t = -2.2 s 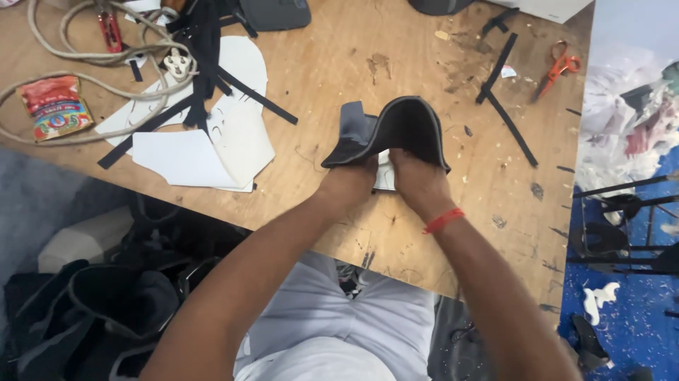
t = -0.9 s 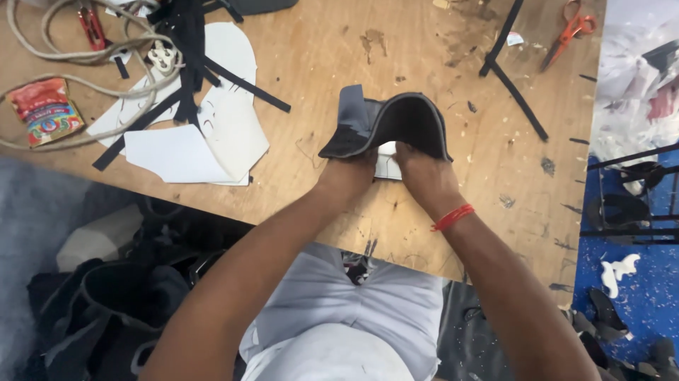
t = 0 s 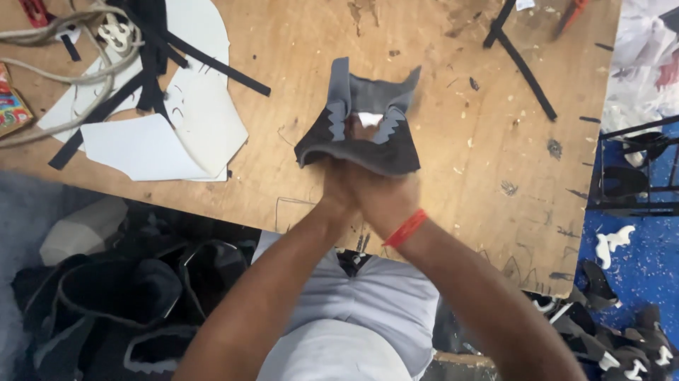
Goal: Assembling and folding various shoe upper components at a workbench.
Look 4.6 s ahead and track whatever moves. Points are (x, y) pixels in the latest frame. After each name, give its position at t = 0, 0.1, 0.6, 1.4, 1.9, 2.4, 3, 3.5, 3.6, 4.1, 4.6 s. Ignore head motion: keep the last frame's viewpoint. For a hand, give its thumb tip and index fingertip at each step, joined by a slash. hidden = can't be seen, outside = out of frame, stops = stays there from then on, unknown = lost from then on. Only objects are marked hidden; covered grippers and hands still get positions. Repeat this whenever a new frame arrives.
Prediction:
black and grey shoe upper: (361, 132) (356, 124) (400, 75) (375, 145) (389, 131) (375, 111) (366, 145) (366, 133) (364, 122) (369, 162) (379, 149)
left hand: (381, 158)/(379, 127) (380, 158)/(374, 128) (386, 158)/(375, 131) (390, 160)/(396, 137) (383, 182)/(380, 152) (352, 127)/(355, 124) (348, 200)/(356, 187) (353, 176)/(364, 148) (354, 161)/(362, 143) (340, 193)/(357, 166) (341, 206)/(346, 197)
right hand: (355, 155)/(355, 148) (339, 134)/(340, 129) (370, 115)/(370, 112) (383, 158)/(378, 142) (382, 157)/(377, 157) (380, 180)/(381, 172) (377, 172)/(371, 154) (382, 181)/(372, 150) (383, 180)/(373, 155) (377, 199)/(374, 161) (393, 167)/(386, 157)

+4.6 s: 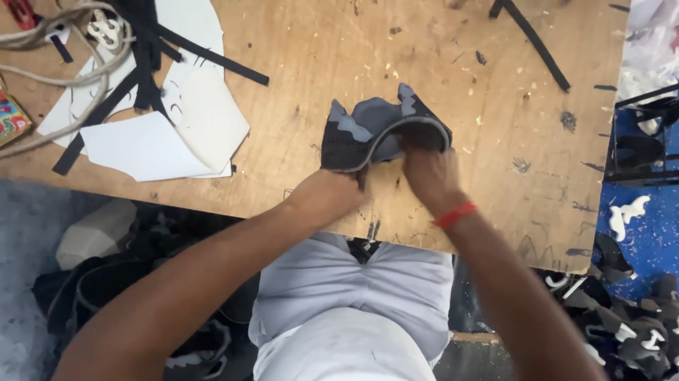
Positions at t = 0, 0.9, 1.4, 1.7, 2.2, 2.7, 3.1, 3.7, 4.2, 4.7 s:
black and grey shoe upper: (382, 127) (408, 130) (324, 119) (319, 115) (332, 117) (334, 119) (336, 115) (339, 110) (348, 142) (341, 116)
left hand: (344, 188)/(349, 179) (382, 232)/(384, 225) (320, 138)/(328, 113) (334, 119)/(332, 103) (356, 133)/(358, 106) (348, 124)/(356, 106) (349, 122)/(359, 107) (359, 110)/(365, 95) (348, 150)/(354, 125) (336, 148)/(344, 115)
right hand: (398, 145)/(390, 135) (379, 132)/(369, 111) (365, 140)/(359, 125) (356, 138)/(356, 125) (364, 140)/(359, 123) (373, 140)/(365, 125) (377, 133)/(376, 126) (366, 138)/(367, 129) (356, 180)/(360, 170) (334, 185)/(349, 138)

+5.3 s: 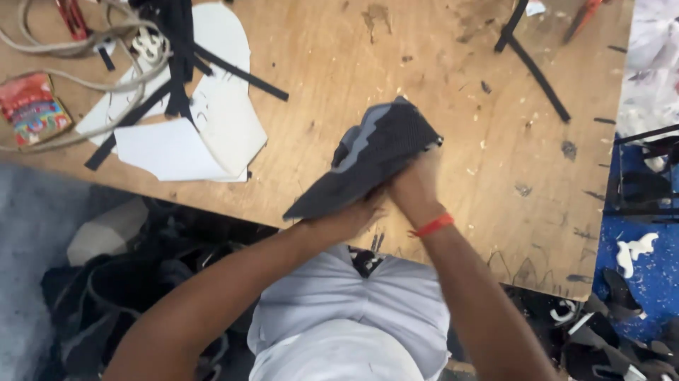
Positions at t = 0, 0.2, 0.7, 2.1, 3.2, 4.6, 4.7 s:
black and grey shoe upper: (366, 157) (357, 149) (336, 156) (418, 142) (422, 144) (418, 139) (428, 131)
left hand: (385, 211)/(383, 176) (387, 217)/(379, 181) (391, 207)/(385, 176) (370, 157)/(374, 137) (376, 177)/(388, 145) (414, 240)/(403, 171) (413, 239)/(404, 163)
right hand: (378, 163)/(373, 139) (363, 184)/(345, 159) (391, 124)/(379, 103) (395, 143)/(396, 119) (416, 163)/(405, 144) (383, 163)/(372, 149) (403, 152)/(397, 140)

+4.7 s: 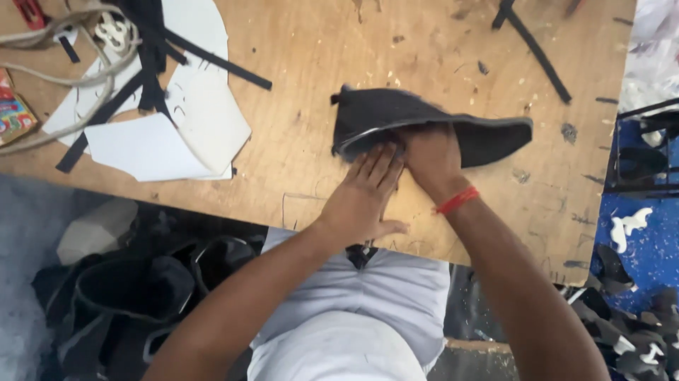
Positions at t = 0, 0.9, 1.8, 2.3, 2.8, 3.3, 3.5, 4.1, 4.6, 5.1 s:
black and grey shoe upper: (419, 125) (273, 243) hidden hidden hidden hidden hidden hidden hidden hidden
black and grey shoe upper: hidden hidden hidden hidden hidden outside outside (391, 232) (379, 270) (446, 279)
stack of black and grey shoe uppers: hidden hidden outside outside outside (447, 6) (386, 28) stops
left hand: (407, 236)/(396, 159) (304, 182)/(308, 173) outside unknown
right hand: (394, 147)/(387, 135) (370, 247)/(358, 234) (367, 156)/(368, 143) (354, 148)/(367, 123) (350, 135)/(360, 97) (379, 199)/(383, 172) (393, 203)/(401, 172) (453, 236)/(434, 211) (413, 248)/(411, 209) (504, 262)/(499, 226)

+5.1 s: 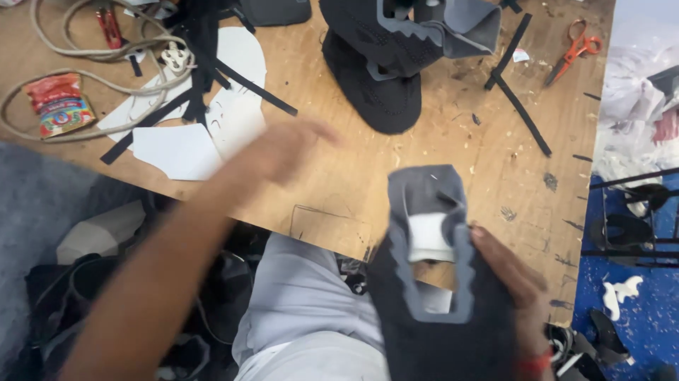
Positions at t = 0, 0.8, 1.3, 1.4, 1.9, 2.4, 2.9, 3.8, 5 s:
black and grey shoe upper: (437, 280) (434, 272) (491, 198) (438, 164) (365, 178) (401, 146) (410, 168) (413, 151) (421, 138)
left hand: (310, 134)/(334, 143) (429, 155)/(434, 131) (272, 51)/(283, 43) (330, 223)/(341, 222) (367, 194)/(370, 168) (372, 199)/(375, 186) (375, 198)/(382, 189) (382, 180)/(387, 172) (396, 192)/(397, 163)
right hand: (490, 265)/(483, 229) (472, 262)/(465, 228) (460, 207)/(451, 184) (438, 191)/(431, 175) (372, 236)/(379, 229) (400, 186)/(401, 161) (410, 197)/(397, 177) (401, 182)/(407, 165) (400, 149)/(406, 138)

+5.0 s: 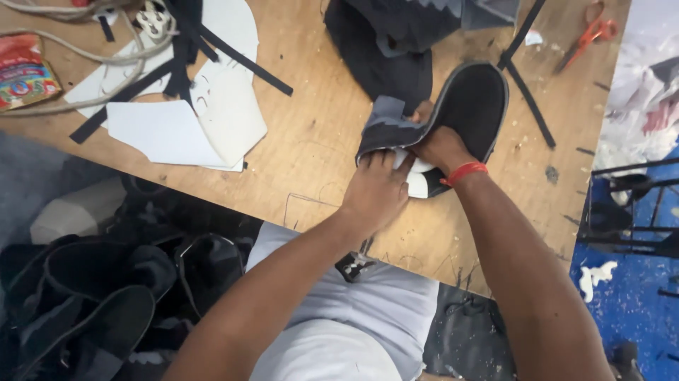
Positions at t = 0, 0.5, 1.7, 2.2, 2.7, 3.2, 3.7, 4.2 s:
black and grey shoe upper: (435, 122) (453, 146) (435, 173) (409, 128) (385, 153) (396, 141) (413, 138) (405, 151)
left hand: (406, 184)/(408, 152) (413, 179)/(412, 162) (417, 182)/(431, 150) (384, 165)/(394, 149) (371, 193)/(379, 166) (385, 166)/(386, 157) (397, 163)/(401, 153) (393, 168)/(402, 150)
right hand: (409, 130)/(415, 117) (426, 169)/(422, 164) (405, 188)/(406, 183) (403, 198)/(404, 178) (407, 203)/(393, 177) (410, 191)/(407, 164) (415, 188)/(415, 157) (406, 189)/(408, 161)

